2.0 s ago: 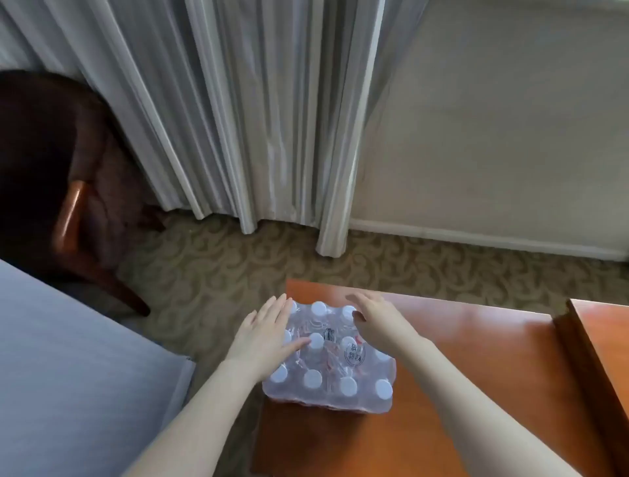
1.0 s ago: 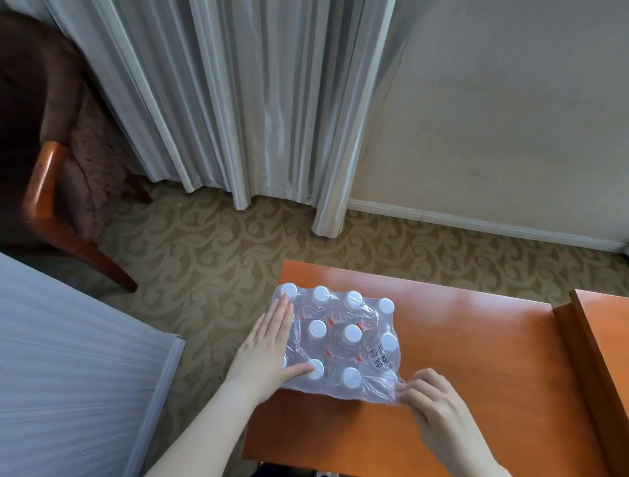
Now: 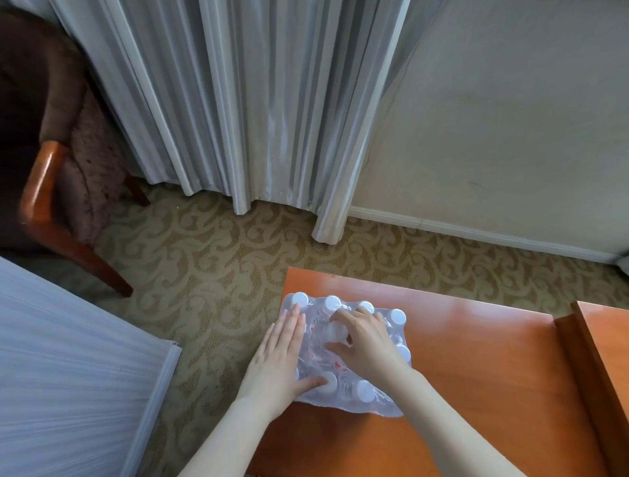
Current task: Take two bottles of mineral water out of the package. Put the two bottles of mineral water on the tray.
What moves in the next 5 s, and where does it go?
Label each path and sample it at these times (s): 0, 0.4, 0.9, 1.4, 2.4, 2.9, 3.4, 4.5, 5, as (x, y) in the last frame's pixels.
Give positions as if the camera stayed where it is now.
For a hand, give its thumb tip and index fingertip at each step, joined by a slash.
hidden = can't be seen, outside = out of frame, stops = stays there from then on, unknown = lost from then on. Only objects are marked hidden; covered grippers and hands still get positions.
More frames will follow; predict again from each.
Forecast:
clear water bottle with white cap: (331, 344) (364, 328) (360, 319) (319, 288) (335, 269) (470, 262) outside hidden hidden
clear water bottle with white cap: (364, 354) (364, 354) (364, 354) (357, 347) (419, 310) outside hidden hidden hidden
left hand: (329, 377)/(298, 307) (364, 360)/(328, 279) (395, 302)/(392, 286) (347, 256)/(340, 247) (367, 237)/(360, 232) (561, 194)/(509, 208) unknown
right hand: (322, 338)/(330, 319) (363, 310)/(383, 302) (348, 299)/(366, 282) (353, 369)/(368, 343) (427, 281)/(425, 266) outside unknown

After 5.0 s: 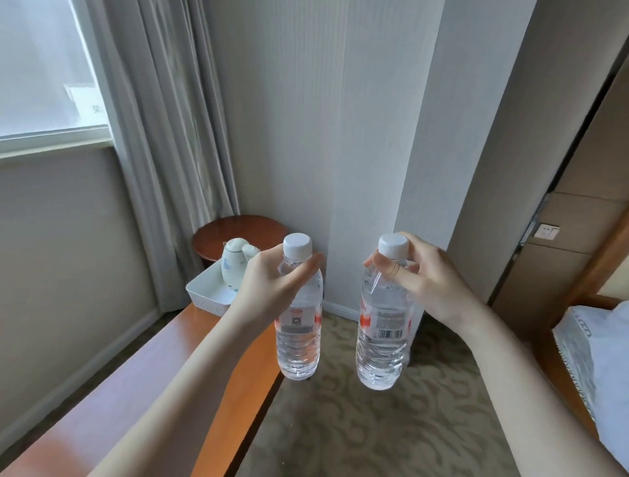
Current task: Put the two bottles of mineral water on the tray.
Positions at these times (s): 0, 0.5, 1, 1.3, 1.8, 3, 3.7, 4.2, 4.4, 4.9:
clear water bottle with white cap: (299, 313) (289, 239) (260, 254) (259, 270) (263, 283) (264, 288) (214, 249) (203, 263) stops
clear water bottle with white cap: (385, 317) (335, 222) (284, 245) (278, 263) (273, 273) (271, 277) (227, 235) (212, 251) stops
left hand: (318, 252)/(307, 270) (292, 210)/(285, 221) (268, 246)/(263, 244) (268, 264)/(259, 263) (272, 279)/(260, 277) (275, 291)/(264, 290) (211, 243)/(201, 247) (198, 258)/(190, 261) (197, 256)/(188, 260) (200, 265)/(190, 258)
right hand: (374, 254)/(373, 258) (323, 197)/(322, 202) (278, 245)/(274, 239) (274, 266)/(268, 261) (274, 277)/(267, 272) (279, 281)/(275, 274) (219, 237)/(217, 232) (205, 252)/(204, 248) (203, 256)/(204, 250) (211, 253)/(200, 252)

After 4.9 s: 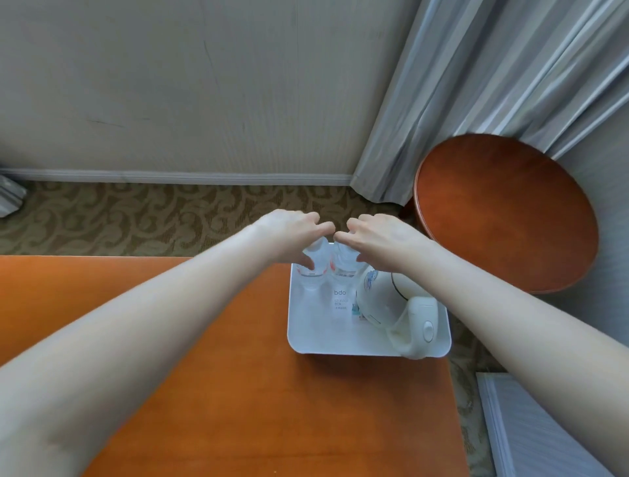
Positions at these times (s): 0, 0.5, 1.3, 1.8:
left hand: (313, 261)/(320, 229) (330, 235)/(307, 231) (332, 238)/(309, 230) (317, 230)/(303, 219)
right hand: (358, 252)/(344, 233) (341, 238)/(356, 230) (340, 244)/(355, 229) (351, 236)/(368, 217)

